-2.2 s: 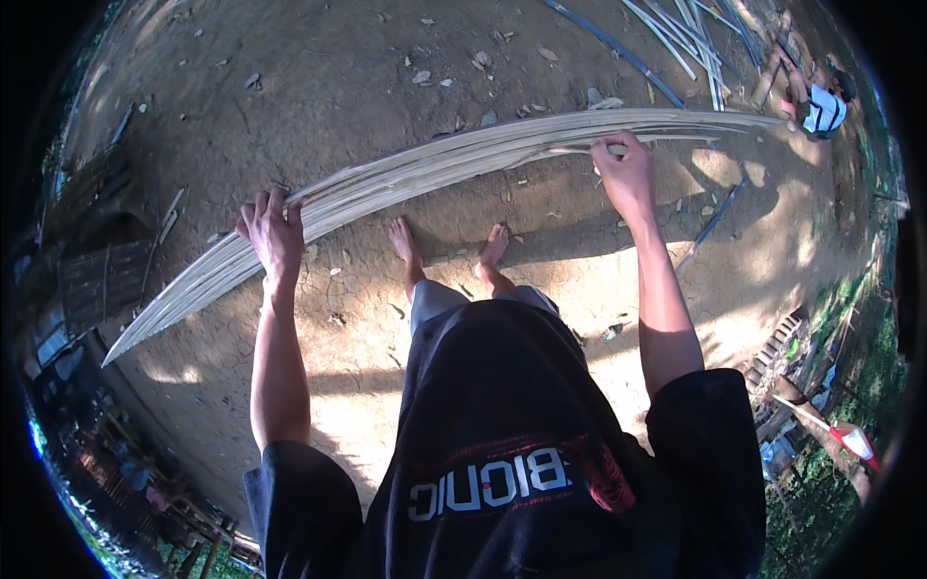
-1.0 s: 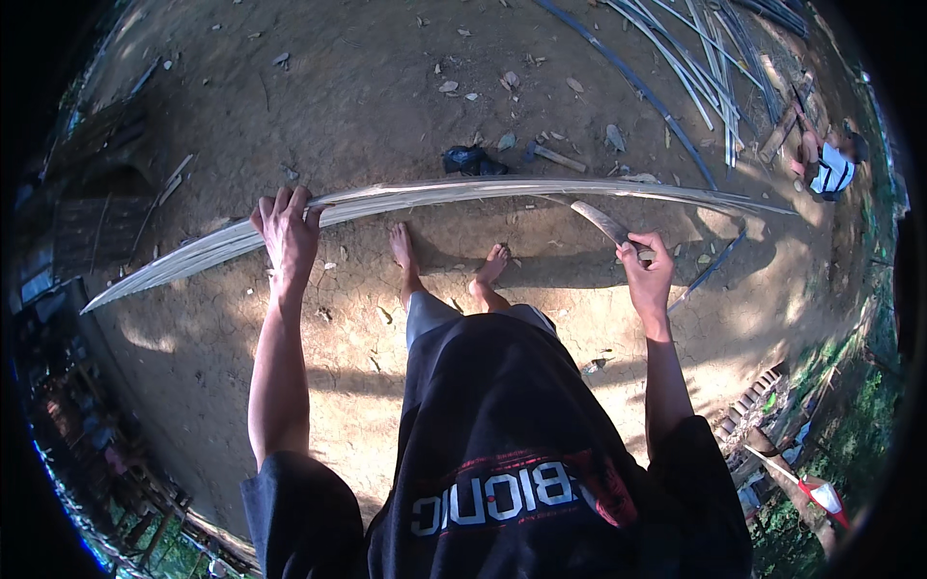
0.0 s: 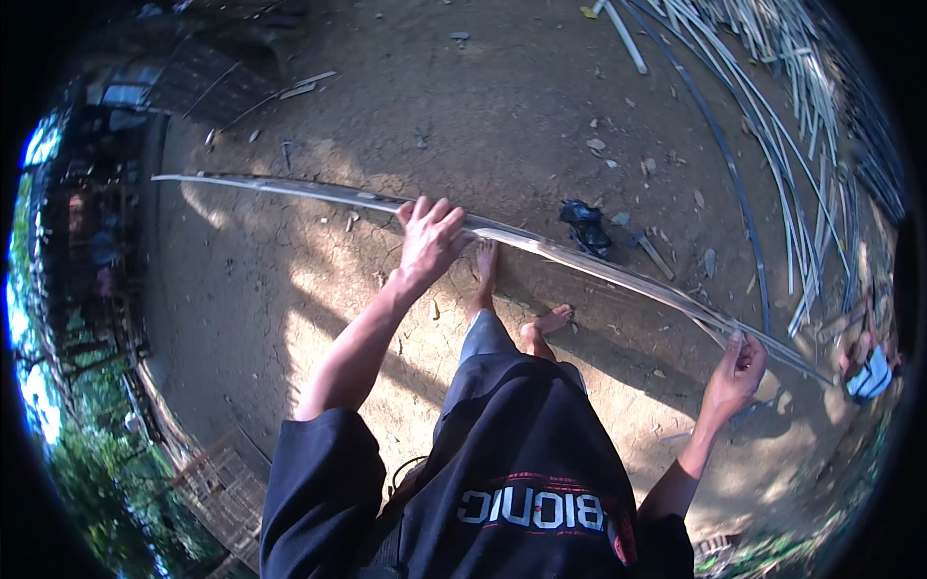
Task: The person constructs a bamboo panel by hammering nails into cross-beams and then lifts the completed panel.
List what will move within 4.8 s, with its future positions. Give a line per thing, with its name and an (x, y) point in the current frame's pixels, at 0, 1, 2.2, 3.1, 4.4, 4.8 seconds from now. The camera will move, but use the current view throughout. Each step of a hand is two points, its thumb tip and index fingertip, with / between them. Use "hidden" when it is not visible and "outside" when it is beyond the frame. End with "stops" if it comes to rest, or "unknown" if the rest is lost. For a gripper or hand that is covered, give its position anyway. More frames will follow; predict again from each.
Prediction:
bamboo slat panel: (485, 232) (352, 207) (227, 173) (243, 201) (311, 141) (289, 140)
bamboo cross strip: (707, 329) hidden hidden (247, 305) (294, 266) (254, 243)
left hand: (467, 239)/(460, 220) (290, 210)/(272, 181) (183, 190)/(188, 163) (182, 159)/(187, 148) (178, 131)/(184, 124) (179, 113)/(185, 110)
right hand: (727, 331)/(740, 331) (569, 260)/(568, 247) (371, 198)/(384, 196) (232, 150)/(247, 163) (258, 139)/(263, 127) (255, 140)/(261, 130)

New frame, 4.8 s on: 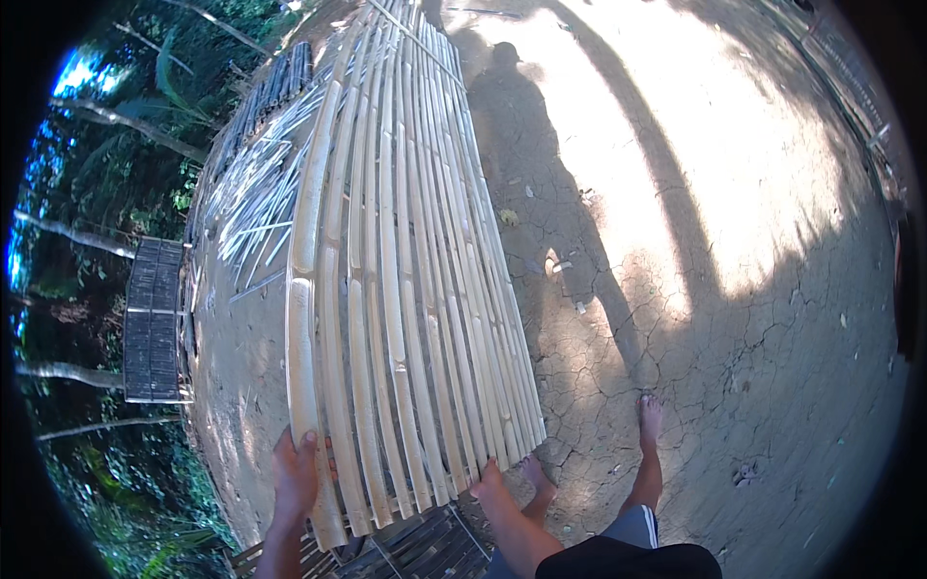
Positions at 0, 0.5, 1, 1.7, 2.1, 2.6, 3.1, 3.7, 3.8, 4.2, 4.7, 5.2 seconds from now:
bamboo slat panel: (406, 232) (400, 219) (403, 236) (494, 238) (536, 269) (521, 257) (515, 258) (475, 245) stops
bamboo cross strip: (417, 41) (354, 50) (316, 131) (394, 147) hidden hidden hidden hidden hidden hidden hidden (417, 122)
left hand: (309, 431)/(313, 425) (270, 393)/(281, 392) (353, 429)/(365, 433) (468, 490)/(457, 484) (547, 567)/(538, 561) (549, 560)/(545, 556) (546, 553)/(540, 550) (549, 558)/(543, 556) (550, 558)/(547, 555) (511, 547)/(512, 541) (694, 511)/(682, 507) (728, 417)/(717, 423)
right hand: (492, 451)/(479, 452) (557, 432)/(543, 435) (616, 412)/(606, 414) (650, 399)/(640, 402) (648, 393)/(642, 395) (644, 391)/(639, 394) (638, 387)/(630, 388) (661, 487)/(665, 484) (682, 495)/(682, 494) (751, 529)/(747, 532) (880, 404)/(872, 410) unknown

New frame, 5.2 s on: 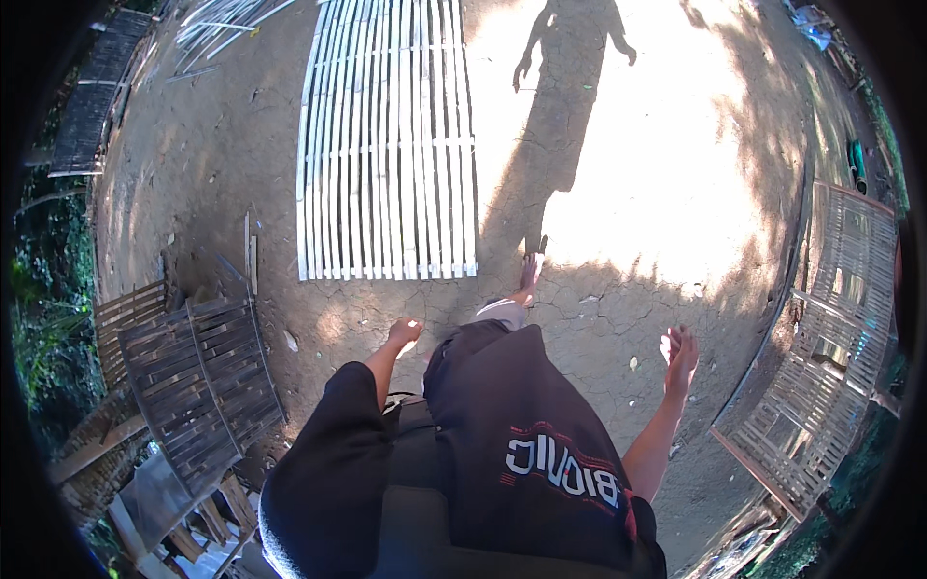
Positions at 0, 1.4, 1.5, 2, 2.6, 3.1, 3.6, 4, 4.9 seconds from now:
bamboo slat panel: (385, 109) (385, 109) (385, 109) (385, 109) (385, 109) outside outside outside outside
left hand: (432, 321)/(427, 322) (556, 61)/(558, 64) (541, 18)/(541, 23) outside outside outside outside outside (457, 3)/(446, 6)
right hand: (689, 337)/(680, 332) (664, 17)/(663, 25) (677, 32)/(678, 38) outside outside outside outside outside outside

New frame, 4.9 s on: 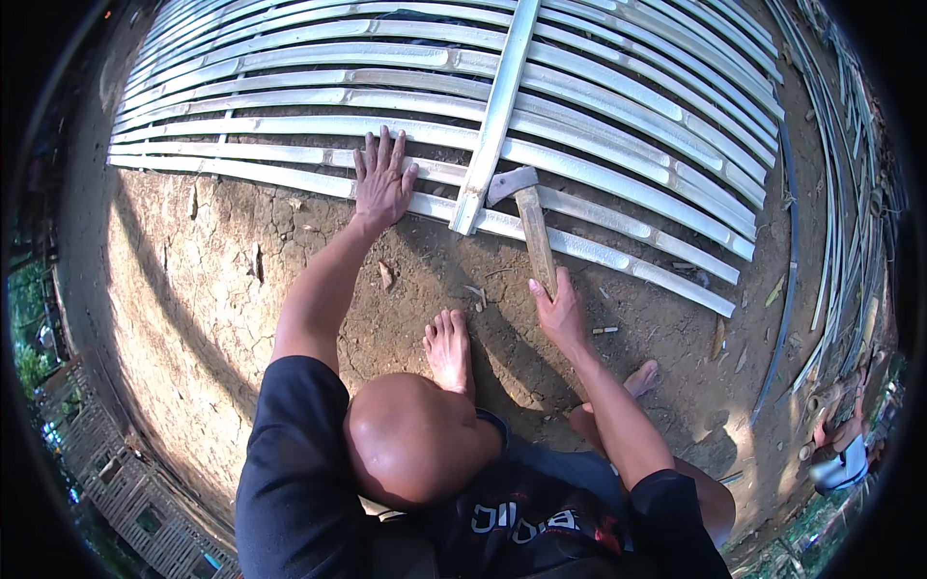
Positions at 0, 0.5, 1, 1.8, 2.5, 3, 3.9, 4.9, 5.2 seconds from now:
wooden-handled hammer: (533, 229) (536, 239) (534, 238) (535, 242) (532, 249) (527, 257) (519, 288) (521, 284) (515, 277)
right hand: (532, 278)/(547, 282) (524, 286)/(532, 294) (519, 285)/(526, 293) (520, 295)/(531, 302) (512, 293)/(518, 300) (507, 303)/(515, 315) (503, 333)/(511, 337) (499, 323)/(508, 330) (491, 328)/(498, 338)

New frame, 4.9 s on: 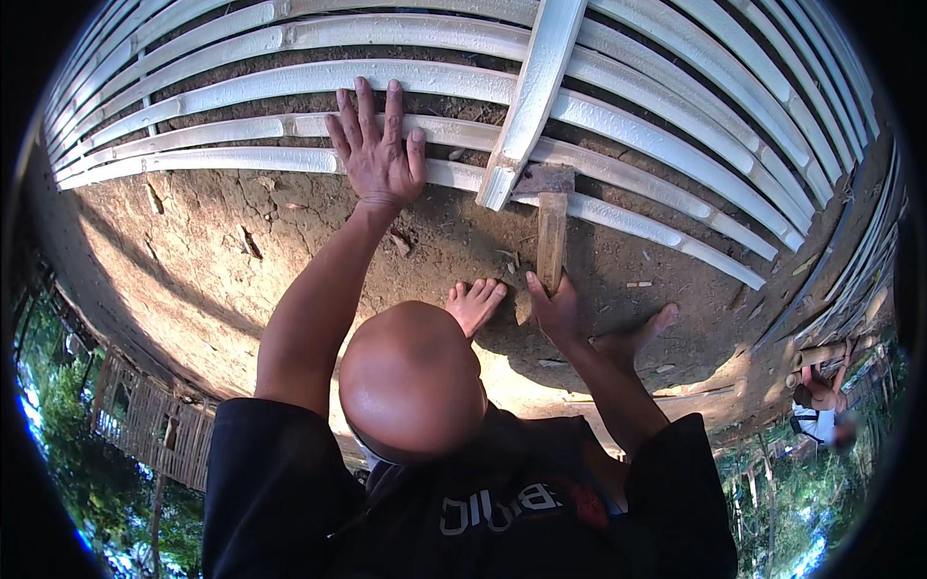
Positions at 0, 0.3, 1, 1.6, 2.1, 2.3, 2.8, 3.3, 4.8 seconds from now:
bamboo cross strip: (543, 65) (543, 65) (543, 65) (543, 65) (543, 65) (543, 65) (543, 65) (543, 65) outside
wooden-handled hammer: (552, 224) (549, 230) (583, 146) (576, 146) (574, 145) (617, 127) (609, 57) (593, 76) (742, 276)
right hand: (529, 276)/(537, 274) (523, 296)/(530, 301) (578, 219)/(585, 220) (573, 217)/(578, 224) (573, 235)/(588, 242) (612, 207)/(614, 217) (620, 126)/(624, 138) (595, 138)/(600, 156) (730, 350)/(742, 345)

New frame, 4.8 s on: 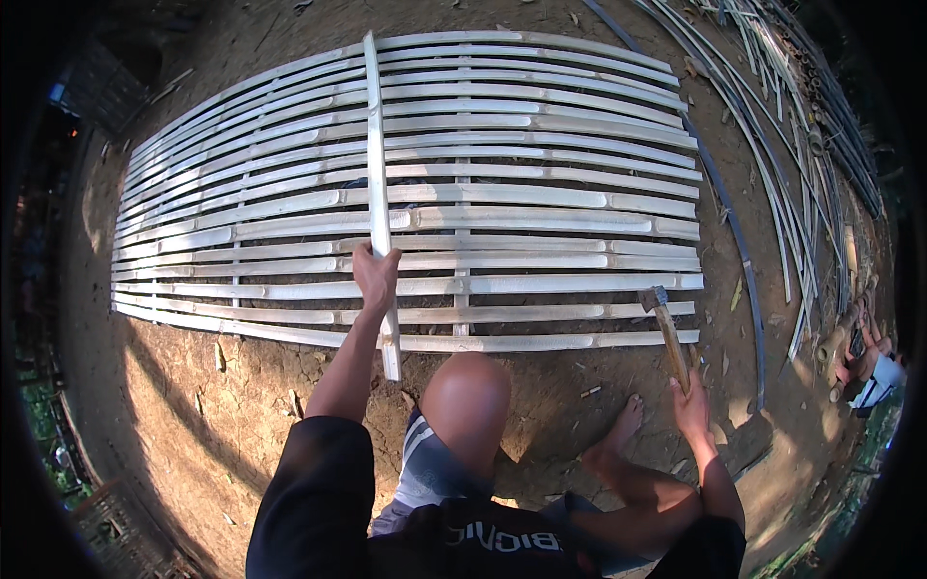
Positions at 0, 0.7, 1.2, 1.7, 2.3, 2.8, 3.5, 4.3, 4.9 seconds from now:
bamboo slat panel: (355, 188) (355, 188) (355, 188) (316, 229) (374, 222) (487, 249) (402, 196) (407, 238) (351, 223)
bamboo cross strip: (378, 195) (287, 450) (302, 434) stops
wooden-handled hammer: (669, 336) (559, 365) (573, 392) (573, 392) (573, 392) (573, 392) (573, 392) (573, 392) (559, 401)
black plastic bag: (380, 185) (380, 185) (380, 185) (380, 185) hidden hidden hidden (613, 363) (622, 360)
left hand: (394, 252)/(375, 248) (348, 502)/(340, 509) (359, 417)/(355, 418) (370, 327)/(382, 320) (347, 324)/(349, 319) (398, 354)/(406, 351) (493, 336)/(501, 328) (481, 330)/(490, 321) (447, 453)/(451, 447)
right hand: (675, 381)/(686, 372) (587, 386)/(598, 375) (615, 346)/(611, 345) (706, 301)/(685, 298) (704, 314)/(684, 310) (693, 326)/(674, 315) (511, 272)/(512, 255) (649, 371)/(650, 348) (575, 405)/(573, 390)

